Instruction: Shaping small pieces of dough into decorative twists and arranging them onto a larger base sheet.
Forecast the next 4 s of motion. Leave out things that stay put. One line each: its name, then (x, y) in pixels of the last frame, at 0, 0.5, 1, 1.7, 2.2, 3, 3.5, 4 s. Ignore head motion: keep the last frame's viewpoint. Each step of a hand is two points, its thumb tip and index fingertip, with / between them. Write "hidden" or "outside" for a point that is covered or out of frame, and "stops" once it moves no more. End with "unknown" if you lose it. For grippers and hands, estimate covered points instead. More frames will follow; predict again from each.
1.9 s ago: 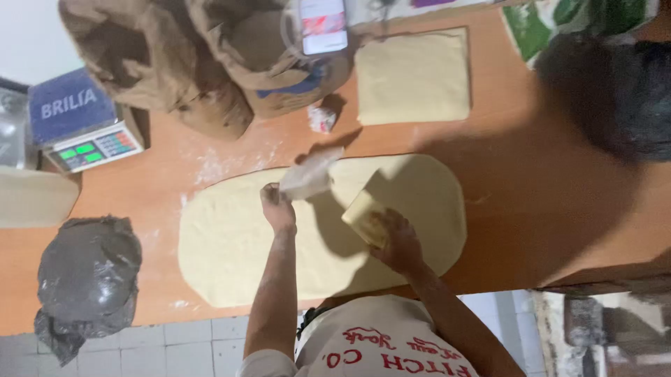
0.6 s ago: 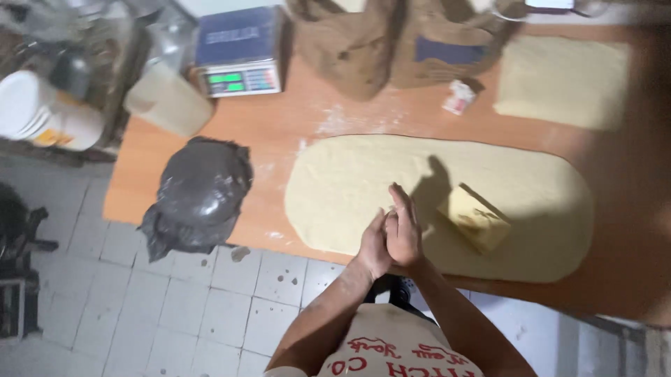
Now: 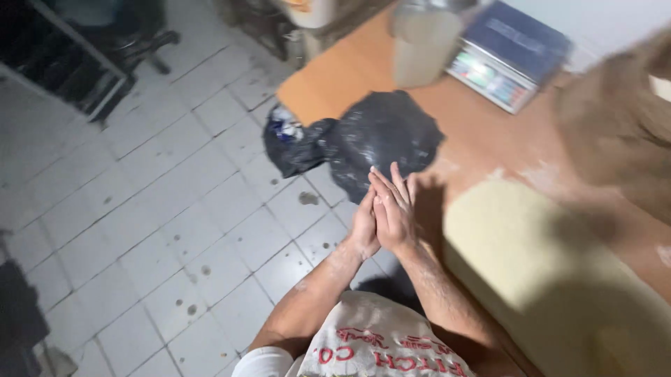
yellow butter piece: (621, 360) (621, 360) (621, 360) (621, 360) (621, 360) (621, 360) (620, 353) (655, 373)
left hand: (356, 196)/(374, 192) (275, 146)/(286, 164) (276, 132)/(273, 138) (320, 50)/(323, 43) (399, 136)/(391, 150) (576, 346)/(591, 336) (599, 371)/outside outside
right hand: (375, 197)/(369, 176) (285, 178)/(273, 147) (292, 104)/(287, 91) (315, 66)/(315, 57) (383, 156)/(384, 154) (556, 345)/(562, 346) outside outside

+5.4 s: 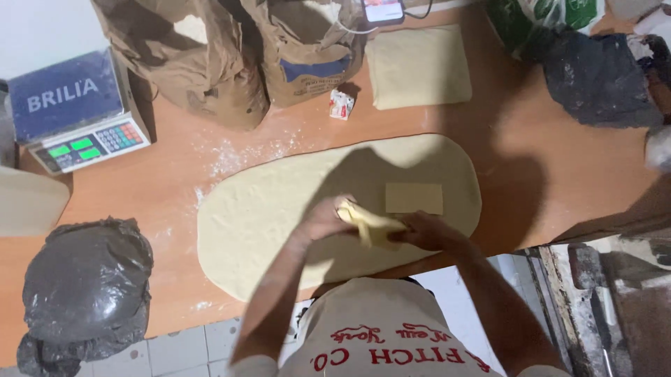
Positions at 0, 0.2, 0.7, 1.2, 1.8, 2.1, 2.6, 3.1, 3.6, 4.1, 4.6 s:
yellow butter piece: (369, 223) (360, 231) (353, 182) (379, 183) (395, 191) (399, 200) (355, 206) (370, 204) (368, 202) (394, 190) (430, 208)
small square butter slab: hidden hidden (402, 179) (402, 196) (437, 152) stops
left hand: (364, 230)/(359, 207) (358, 242)/(359, 219) (360, 179)/(342, 182) (388, 171)/(373, 175) (403, 198)/(385, 189) (431, 212)/(411, 186) (370, 196)/(362, 193) (363, 211)/(362, 168) (354, 181)/(363, 186) (427, 178)/(422, 195) (438, 185)/(434, 162)
right hand: (388, 236)/(397, 235) (398, 240)/(403, 235) (421, 178)/(417, 172) (409, 199)/(407, 188) (401, 224)/(398, 175) (449, 223)/(420, 189) (370, 219)/(360, 207) (401, 178)/(385, 161) (411, 186)/(390, 156) (439, 161)/(400, 155) (447, 191)/(445, 148)

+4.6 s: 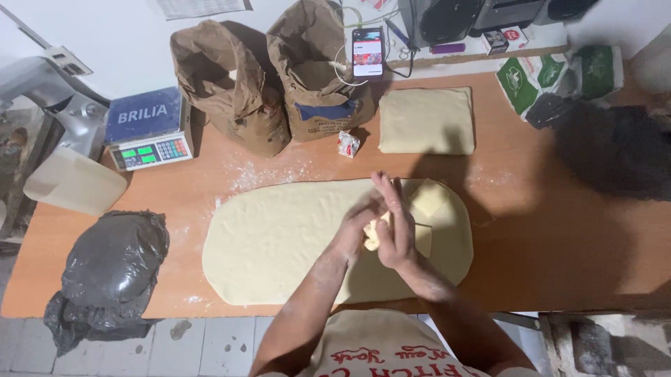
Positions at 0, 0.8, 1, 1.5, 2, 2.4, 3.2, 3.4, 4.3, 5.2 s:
yellow butter piece: (375, 230) (329, 242) (315, 227) (295, 248) (314, 232) (328, 237) (339, 240) (345, 239) (315, 242) (307, 227)
left hand: (378, 208)/(384, 191) (325, 218)/(337, 228) (287, 200)/(306, 211) (311, 224)/(317, 221) (319, 233)/(327, 207) (316, 213)/(322, 224) (333, 210)/(335, 225) (346, 224)/(353, 197) (318, 218)/(325, 229) (296, 215)/(320, 214)
right hand: (379, 212)/(382, 175) (351, 195)/(354, 166) (340, 203)/(340, 182) (287, 227)/(300, 181) (330, 202)/(336, 175) (353, 207)/(350, 185) (340, 226)/(347, 193) (350, 218)/(359, 186) (320, 206)/(331, 169) (295, 233)/(301, 208)

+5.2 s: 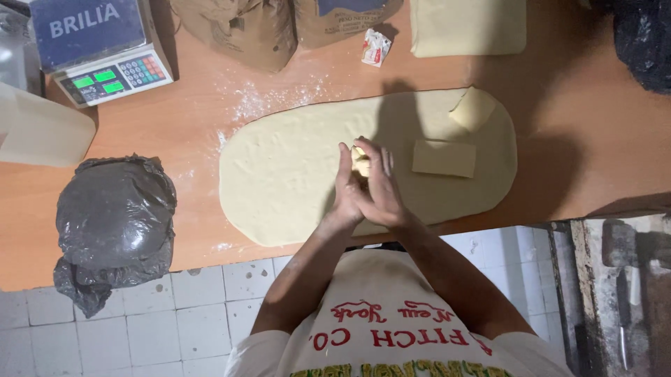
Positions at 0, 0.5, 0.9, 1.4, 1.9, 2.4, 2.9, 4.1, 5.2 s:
yellow butter piece: (361, 162) (398, 168) (441, 161) (429, 163) (394, 172) (371, 176) (376, 187) (437, 152) (437, 173)
left hand: (343, 148)/(366, 144) (364, 141)/(393, 134) (399, 139)/(423, 129) (400, 147)/(431, 140) (377, 154)/(397, 152) (341, 159)/(366, 152) (343, 158)/(376, 160) (443, 150)/(435, 150) (409, 176)/(411, 175)
right hand: (353, 172)/(359, 140) (399, 145)/(403, 131) (433, 145)/(439, 150) (422, 165)/(433, 137) (391, 154)/(401, 125) (391, 159)/(382, 157) (388, 156)/(379, 161) (432, 148)/(432, 142) (481, 147)/(458, 156)

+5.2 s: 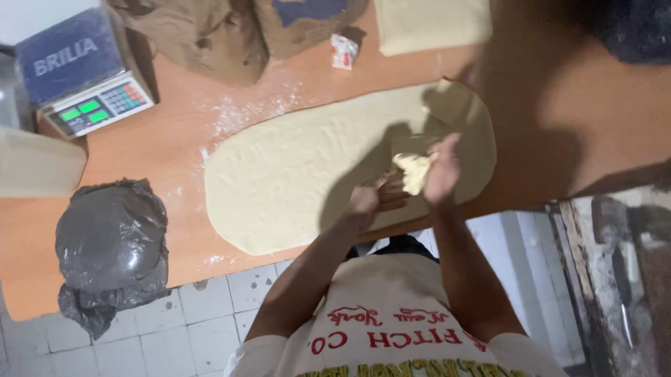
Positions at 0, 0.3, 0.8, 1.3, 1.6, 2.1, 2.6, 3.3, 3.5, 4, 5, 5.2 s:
yellow butter piece: (413, 172) (485, 136) (485, 138) (471, 147) stops
yellow butter piece: (411, 148) (411, 148) (424, 166) (414, 170) (380, 159) (366, 163) (383, 169) (394, 147) (420, 141) (397, 172) (374, 165) (390, 158)
left hand: (383, 177)/(388, 175) (417, 180)/(418, 158) (418, 184)/(404, 160) (412, 179)/(406, 170) (416, 162)/(367, 139) (378, 156)/(347, 133) (366, 144)/(367, 155) (369, 124)/(367, 123) (427, 142)/(413, 118) (391, 153)/(390, 121) (388, 165)/(364, 124) (424, 159)/(398, 126)
right hand: (450, 142)/(430, 153) (467, 147)/(479, 135) (474, 155)/(470, 149) (416, 183)/(415, 162) (392, 167)/(383, 154) (379, 176)/(374, 160) (393, 167)/(389, 136) (419, 136)/(404, 118) (448, 112)/(426, 93) (423, 144)/(414, 114) (423, 134)/(383, 104) (421, 137)/(405, 92)

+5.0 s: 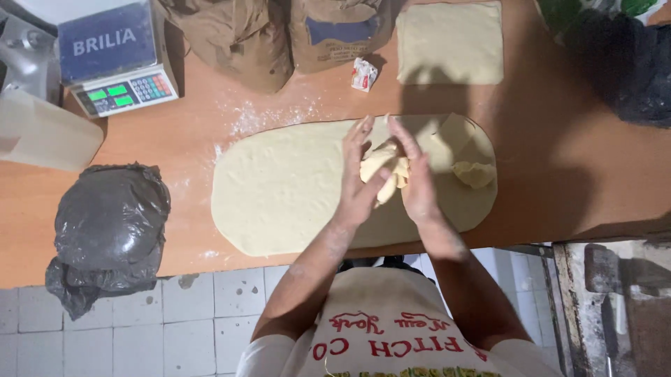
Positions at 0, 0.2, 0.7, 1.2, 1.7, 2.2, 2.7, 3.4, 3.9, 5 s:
yellow butter piece: (384, 172) (399, 167) (441, 139) (399, 131) (442, 179) (411, 157) (401, 177) (404, 155) (403, 138) (401, 163)
left hand: (397, 172)/(379, 132) (431, 172)/(410, 139) (453, 152)/(436, 113) (423, 133)/(407, 130) (445, 161)/(443, 106) (405, 151)/(394, 162) (399, 161)/(401, 160) (419, 161)/(394, 128) (401, 146)/(384, 117) (362, 139)/(373, 125)
right hand: (433, 148)/(398, 117) (431, 150)/(420, 109) (465, 153)/(461, 104) (451, 128)/(447, 92) (447, 136)/(438, 135) (456, 146)/(436, 108) (444, 165)/(425, 108) (421, 123)/(413, 143) (397, 135)/(407, 117) (436, 118)/(416, 128)

